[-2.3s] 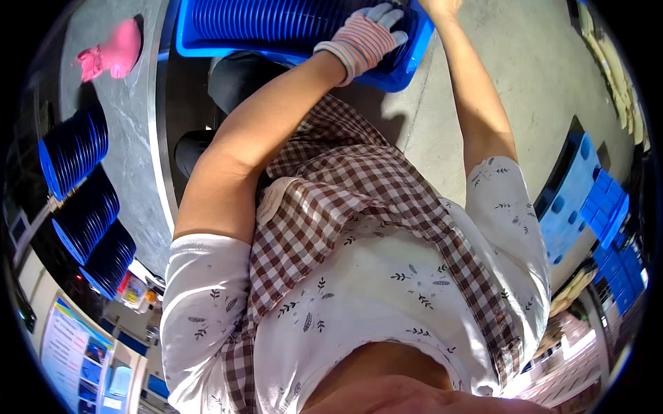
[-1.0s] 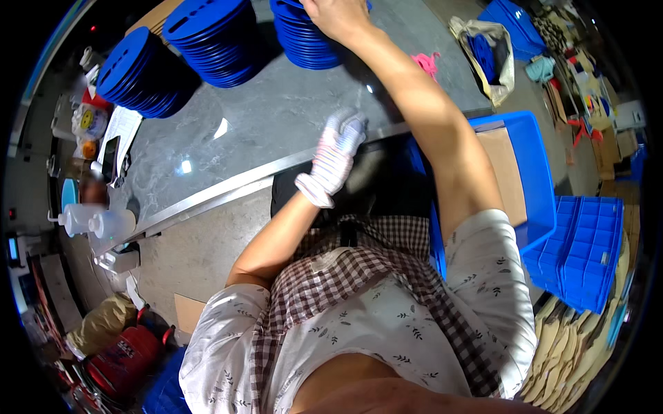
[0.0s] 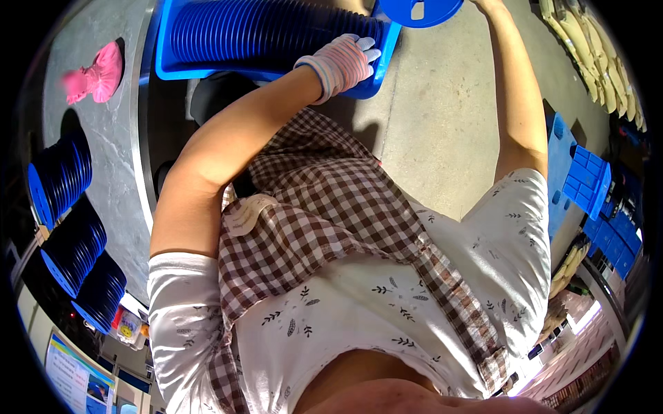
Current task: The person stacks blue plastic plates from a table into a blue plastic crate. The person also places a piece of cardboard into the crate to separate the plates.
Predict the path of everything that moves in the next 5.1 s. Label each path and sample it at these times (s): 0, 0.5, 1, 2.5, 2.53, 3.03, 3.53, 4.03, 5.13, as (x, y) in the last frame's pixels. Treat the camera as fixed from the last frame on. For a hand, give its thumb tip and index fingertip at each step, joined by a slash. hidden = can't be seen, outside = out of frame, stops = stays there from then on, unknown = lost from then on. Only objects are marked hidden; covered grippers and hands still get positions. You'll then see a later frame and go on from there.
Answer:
blue plastic plate: (420, 8) (390, 23) (379, 38) hidden hidden hidden hidden hidden hidden
stack of blue plates: (51, 186) (51, 186) (51, 186) (51, 186) (51, 186) (46, 167) (26, 200) outside (231, 2)
left hand: (349, 74)/(356, 69) (320, 95)/(330, 80) (334, 112)/(338, 102) (64, 191)/(77, 176) (60, 189)/(75, 172) (47, 192)/(70, 161) (23, 171)/(47, 109) outside (256, 25)/(301, 25)
right hand: outside outside (353, 13)/(341, 3) (72, 66)/(72, 62) (62, 79)/(61, 73) (47, 93)/(62, 110) unknown

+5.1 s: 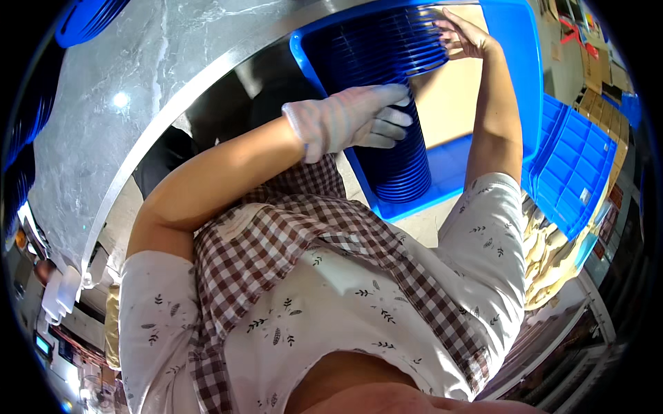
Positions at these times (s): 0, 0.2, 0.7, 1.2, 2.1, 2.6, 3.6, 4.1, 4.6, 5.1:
stack of blue plates: (404, 43) (415, 58) (415, 58) (415, 58) (415, 58) (415, 58) (415, 58) hidden hidden hidden
stack of blue plates: (91, 19) (91, 19) (91, 19) outside (461, 105) (450, 88) (429, 55) hidden hidden hidden
left hand: (404, 91)/(404, 104) (316, 98)/(336, 82) (96, 22)/(81, 18) outside (433, 88)/(414, 102) (428, 87)/(408, 105) (199, 103)/(225, 88) unknown
right hand: (444, 13)/(434, 26) (462, 10)/(458, 19) unknown

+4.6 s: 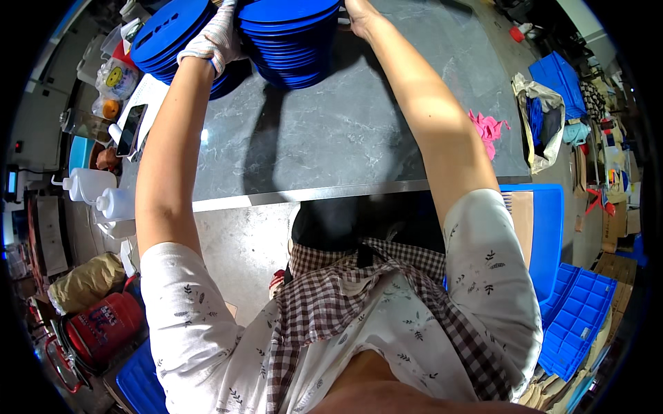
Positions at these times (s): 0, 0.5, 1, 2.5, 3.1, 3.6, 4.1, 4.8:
stack of blue plates: (290, 23) (338, 48) (517, 241) (465, 250) (474, 260) (470, 240) (476, 236) (513, 272)
left hand: outside outside (535, 186)/(531, 206) (473, 285)/(452, 300) (450, 288)/(436, 294) (444, 283)/(438, 288) (441, 278)/(437, 281) (253, 89)/(257, 76)
right hand: outside outside (561, 208)/(548, 194) (492, 244)/(488, 246) (496, 269)/(498, 260) (483, 248)/(485, 244) (506, 248)/(510, 241) (501, 164)/(501, 146)

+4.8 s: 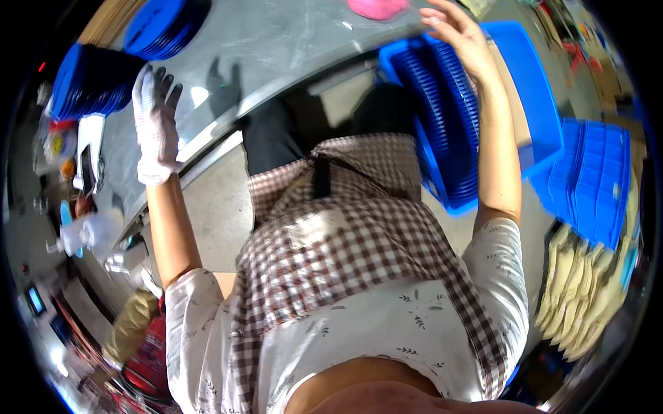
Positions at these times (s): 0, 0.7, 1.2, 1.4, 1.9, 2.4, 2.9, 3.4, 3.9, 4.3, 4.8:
stack of blue plates: (164, 26) (159, 44) (242, 37) (273, 51) (248, 62) (296, 53) (481, 155) (472, 161) (456, 157) (456, 156) hidden
left hand: (147, 82)/(152, 70) (118, 52)/(131, 50) (191, 43)/(203, 41) (221, 48)/(225, 45) (199, 52)/(214, 51) (240, 30)/(257, 31) (461, 126)/(455, 141) (445, 145)/(441, 170) (431, 167)/(425, 196) (415, 172)/(411, 190) (410, 173)/(407, 187)
right hand: (428, 18)/(422, 3) (165, 4)/outside (268, 12)/(284, 1) (293, 28)/(309, 16) (277, 28)/(286, 21) (330, 20)/outside (509, 141)/(506, 127) (492, 134)/(488, 131) (474, 121)/(470, 130) (487, 131)/(488, 130) (482, 125)/(485, 124)

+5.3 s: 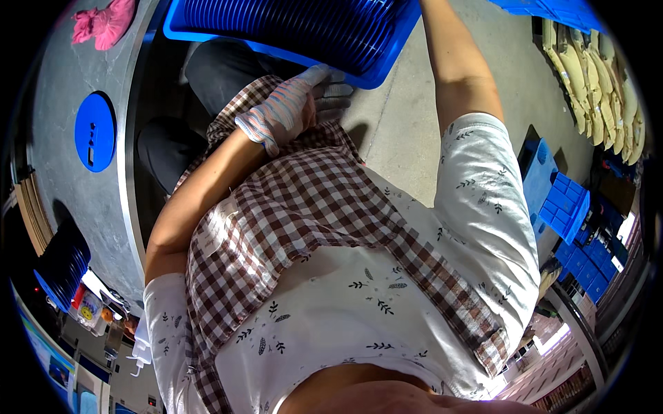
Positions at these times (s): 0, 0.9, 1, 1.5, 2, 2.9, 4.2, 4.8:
blue plastic plate: (95, 131) (95, 131) (95, 131) (95, 131) (95, 131) (95, 131) (95, 131) (119, 103)
left hand: (324, 65)/(339, 77) (244, 75)/(274, 67) (243, 75)/(273, 67) (245, 74)/(275, 68) (242, 78)/(273, 70) (240, 74)/(270, 67) (64, 179)/(54, 183) (62, 290)/(68, 293)
right hand: outside outside outside outside outside outside (129, 79)/(125, 55) (135, 65)/(131, 49)

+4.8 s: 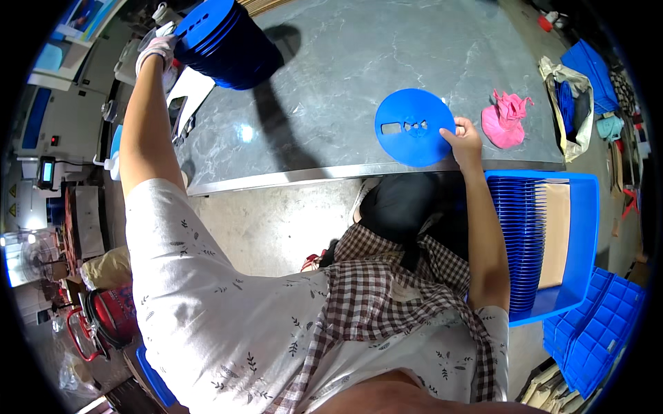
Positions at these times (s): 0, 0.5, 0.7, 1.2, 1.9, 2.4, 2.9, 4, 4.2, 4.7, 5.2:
blue plastic plate: (415, 127) (470, 169) (541, 248) (528, 299) hidden hidden hidden hidden hidden hidden hidden
blue plastic plate: (203, 21) (205, 9) (174, 11) (443, 163) (430, 192) (496, 251) (531, 303) hidden hidden hidden hidden
left hand: (175, 37)/(169, 45) (158, 20)/(152, 24) (170, 10)/(176, 8) (455, 139)/(451, 120) (444, 167)/(444, 150) (505, 210)/(510, 204) (468, 235)/(473, 234) (441, 236)/(444, 232) (439, 234)/(446, 232) (389, 177)/(398, 170) (183, 86)/(190, 82)
right hand: (441, 130)/(450, 119) (500, 167)/(502, 156) (562, 251)/(572, 240) (551, 292)/(558, 289) (539, 285)/(539, 287) (542, 276)/(547, 249) (563, 294)/(565, 292) (545, 272)/(547, 274) (553, 263)/(553, 257) (351, 403)/(368, 378) (301, 34)/(304, 29)

